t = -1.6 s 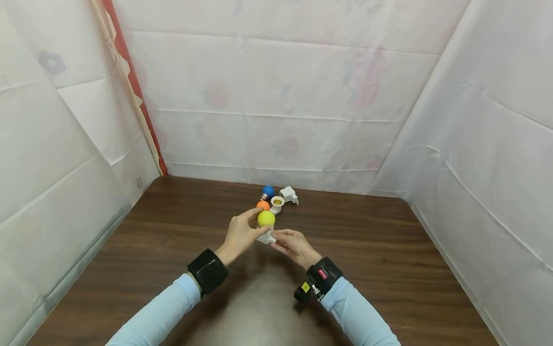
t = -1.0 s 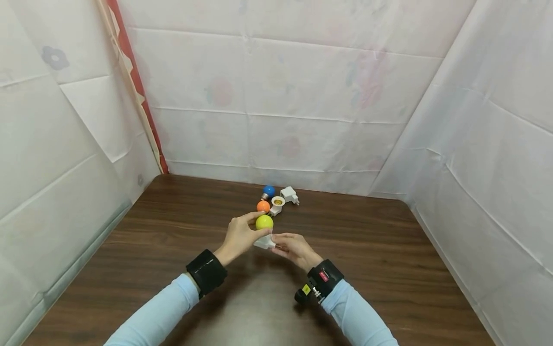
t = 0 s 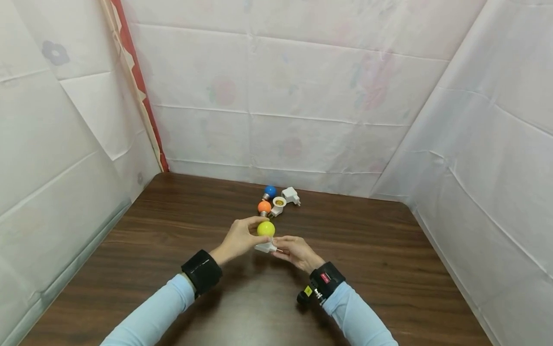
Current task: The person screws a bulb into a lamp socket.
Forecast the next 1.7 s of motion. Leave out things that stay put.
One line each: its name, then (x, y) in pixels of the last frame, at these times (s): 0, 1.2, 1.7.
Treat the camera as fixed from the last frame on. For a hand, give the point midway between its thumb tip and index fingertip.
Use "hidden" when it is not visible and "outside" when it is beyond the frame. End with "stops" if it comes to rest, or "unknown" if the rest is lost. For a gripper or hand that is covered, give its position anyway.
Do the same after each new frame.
yellow light bulb: (266, 230) (263, 241) (285, 242)
white plug-in lamp socket: (265, 246) (263, 254) (283, 254)
left hand: (261, 231) (252, 246) (273, 247)
right hand: (265, 243) (260, 256) (281, 257)

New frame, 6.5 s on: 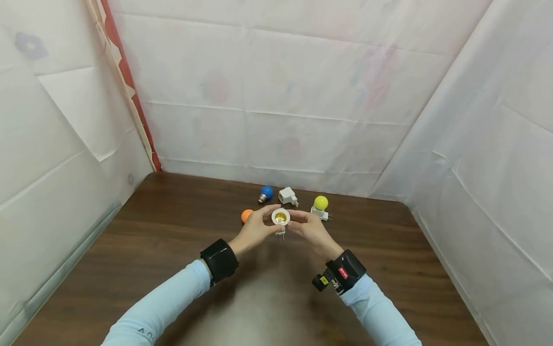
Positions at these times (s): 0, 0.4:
right hand: (279, 218) (272, 229)

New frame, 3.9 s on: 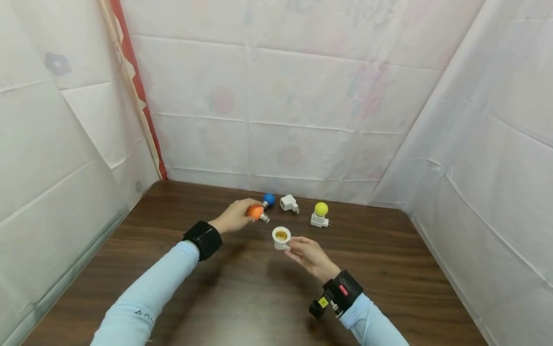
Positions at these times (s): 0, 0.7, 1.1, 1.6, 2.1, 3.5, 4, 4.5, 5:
white plug-in lamp socket: (281, 238) (278, 243) (275, 246) (276, 243) (275, 244) (275, 246) stops
orange light bulb: (257, 212) (277, 229) (276, 228) (275, 228) (273, 228) (275, 233) (272, 232) (268, 230) (268, 230)
left hand: (251, 213) (271, 233) (268, 236) (268, 223) (271, 227) (270, 231) stops

